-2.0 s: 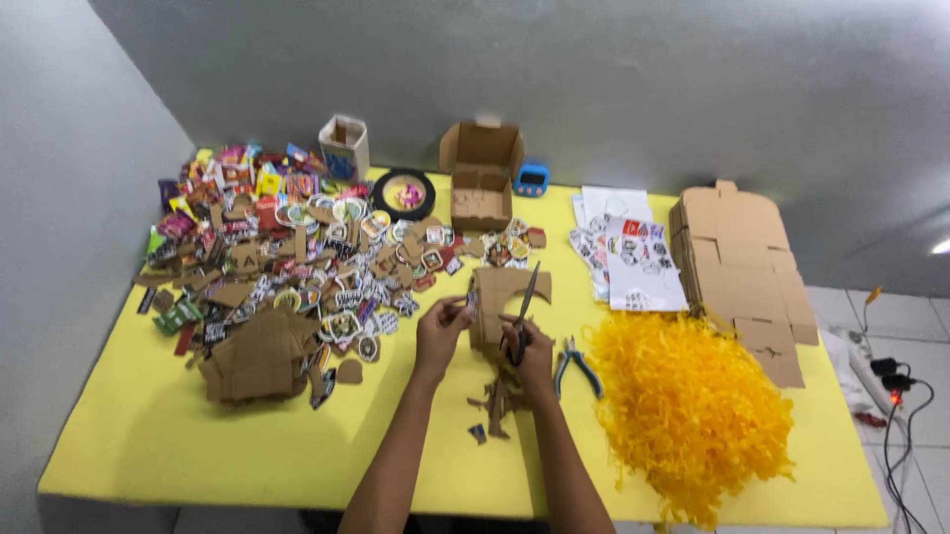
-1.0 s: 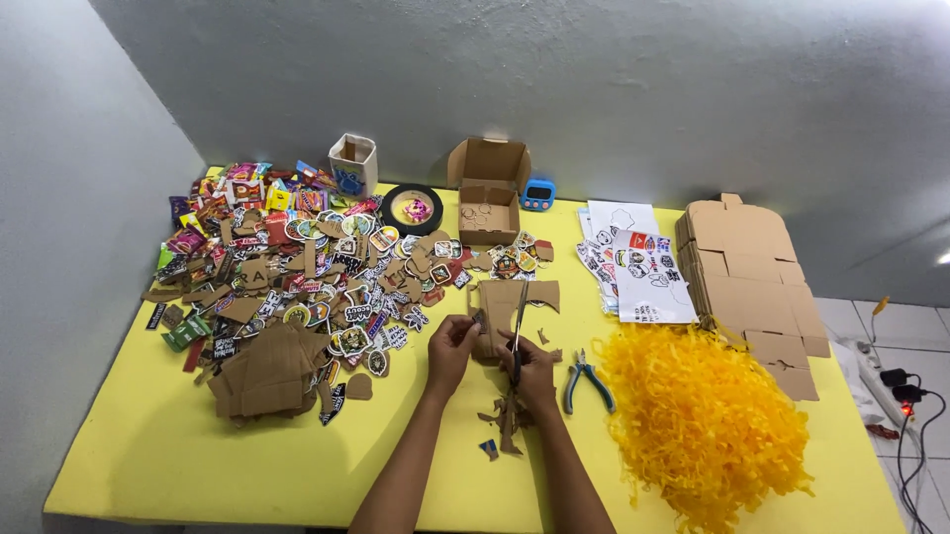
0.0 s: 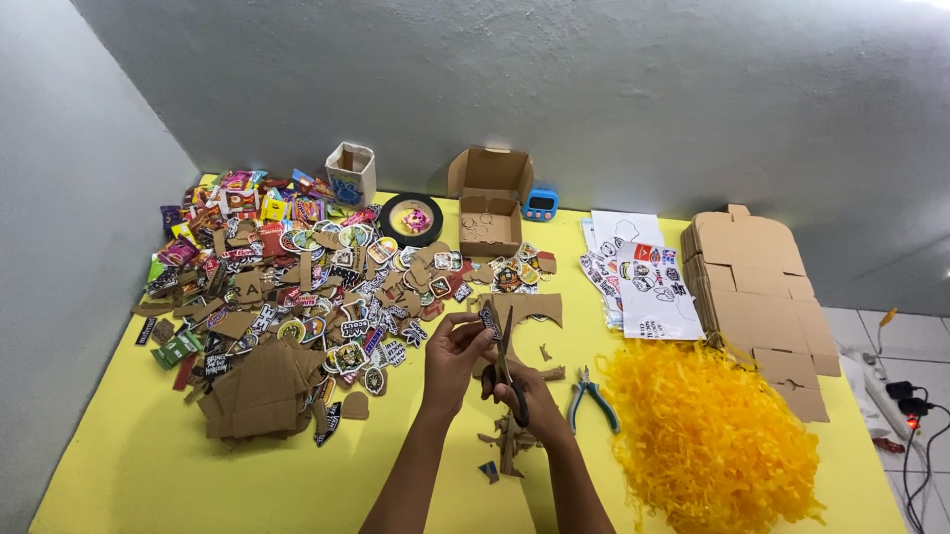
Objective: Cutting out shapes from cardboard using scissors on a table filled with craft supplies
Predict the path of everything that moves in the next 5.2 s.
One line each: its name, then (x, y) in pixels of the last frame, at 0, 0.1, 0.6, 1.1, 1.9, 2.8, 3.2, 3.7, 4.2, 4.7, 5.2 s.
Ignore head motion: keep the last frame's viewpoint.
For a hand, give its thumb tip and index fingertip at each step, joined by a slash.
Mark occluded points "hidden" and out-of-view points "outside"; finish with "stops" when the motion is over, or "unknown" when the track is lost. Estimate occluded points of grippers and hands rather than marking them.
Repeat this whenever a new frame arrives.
small cardboard piece with black-and-white sticker: (490, 319) (488, 319) (486, 324) (487, 328) (497, 332) (505, 334) (509, 334) stops
right hand: (495, 385)/(476, 355) (495, 385)/(475, 353) (497, 387)/(474, 359) (497, 389)/(486, 398) (495, 404)/(491, 407) (493, 399)/(479, 387) (493, 399)/(484, 402) (494, 400)/(482, 392) (496, 402)/(488, 403) stops

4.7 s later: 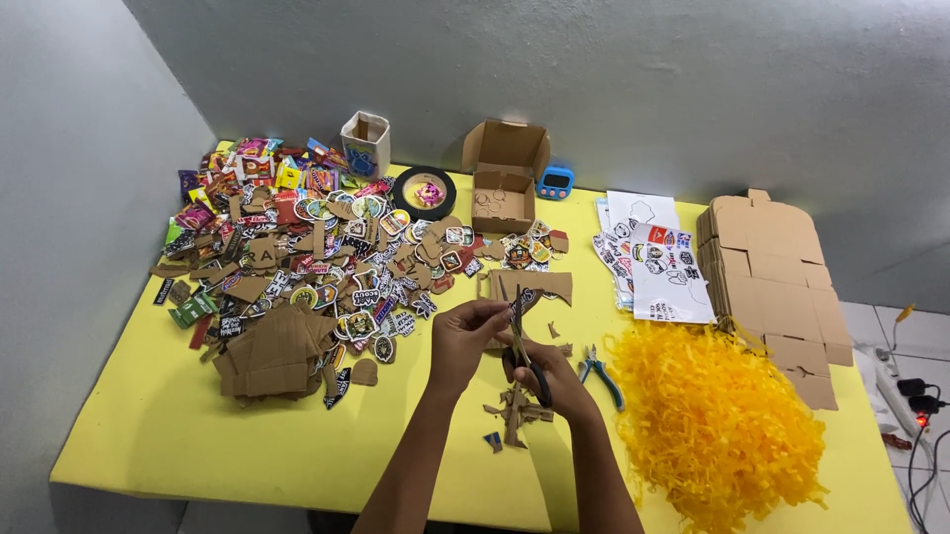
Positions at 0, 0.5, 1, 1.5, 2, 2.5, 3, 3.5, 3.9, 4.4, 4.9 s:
small cardboard piece with black-and-white sticker: (525, 303) (524, 302) (522, 302) (516, 302) (513, 305) (510, 303) (509, 303) (507, 305) (504, 312) stops
left hand: (513, 316)/(509, 304) (510, 314)/(509, 304) (508, 315)/(506, 304) (506, 317)/(502, 306) (503, 321)/(500, 316) (507, 316)/(504, 310) (505, 315)/(505, 310) (506, 316)/(504, 313) (503, 306)/(500, 292) stops
right hand: (508, 366)/(501, 376) (507, 363)/(498, 373) (506, 362)/(490, 349) (504, 365)/(493, 367) (500, 370)/(504, 383) (512, 372)/(509, 385) (505, 371)/(509, 381) (503, 368)/(501, 376) (500, 378)/(505, 384) (506, 379)/(509, 383) (509, 370)/(499, 381)

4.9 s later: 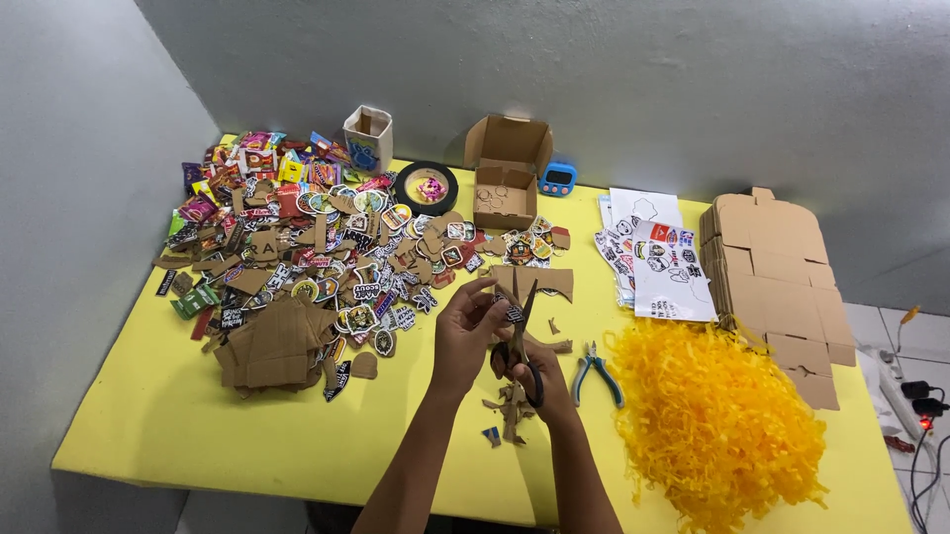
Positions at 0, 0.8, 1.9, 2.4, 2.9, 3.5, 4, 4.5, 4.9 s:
right hand: (507, 361)/(497, 373) (506, 355)/(506, 373) (505, 370)/(487, 342) (498, 366)/(502, 379) (504, 372)/(501, 375) (506, 370)/(492, 359) (506, 363)/(489, 336) (506, 374)/(493, 363) (508, 373)/(503, 373)

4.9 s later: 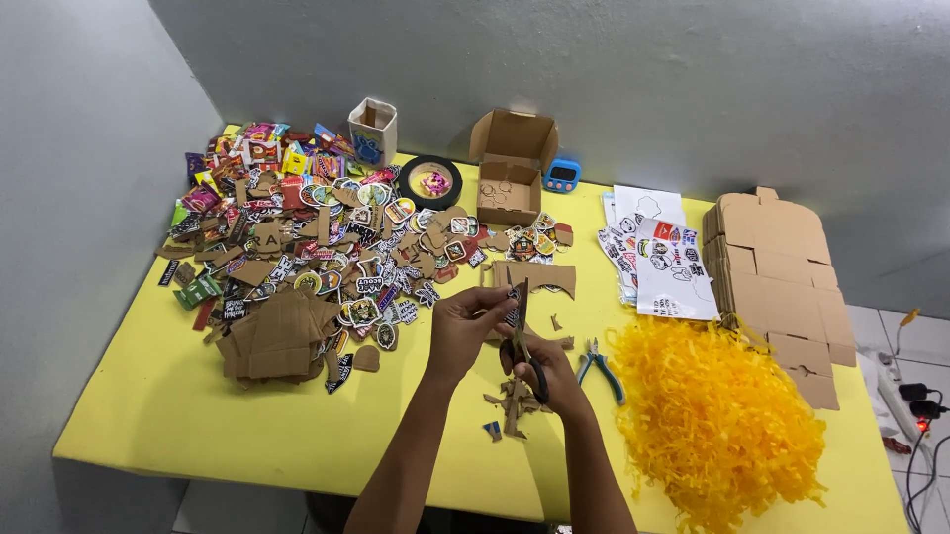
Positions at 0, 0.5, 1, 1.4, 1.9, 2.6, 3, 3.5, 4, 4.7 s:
right hand: (510, 369)/(505, 368) (510, 360)/(493, 355) (503, 353)/(495, 345) (500, 357)/(499, 331) (500, 362)/(493, 346) (502, 361)/(493, 358) (501, 364)/(500, 366) (500, 362)/(495, 362) (510, 367)/(501, 362) (507, 356)/(489, 324)

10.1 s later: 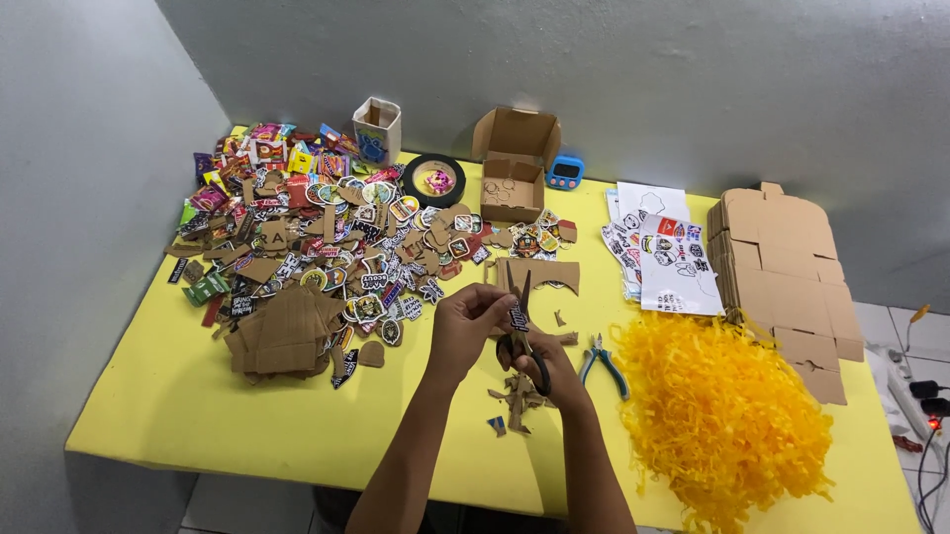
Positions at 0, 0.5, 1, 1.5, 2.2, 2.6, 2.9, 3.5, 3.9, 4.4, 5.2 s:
left hand: (513, 300)/(511, 297) (513, 299)/(510, 296) (512, 294)/(509, 292) (507, 291)/(504, 290) (492, 291)/(493, 288) (502, 299)/(501, 291) (507, 300)/(506, 292) (509, 306)/(508, 300) (510, 305)/(508, 296) (513, 309)/(511, 297) (512, 318)/(508, 309)
right hand: (504, 351)/(513, 363) (506, 345)/(511, 364) (505, 338)/(512, 360) (503, 330)/(495, 350) (491, 342)/(497, 354) (495, 345)/(497, 354) (501, 351)/(503, 358) (504, 350)/(503, 362) (501, 354)/(509, 368) (506, 355)/(507, 366) (512, 362)/(507, 360)

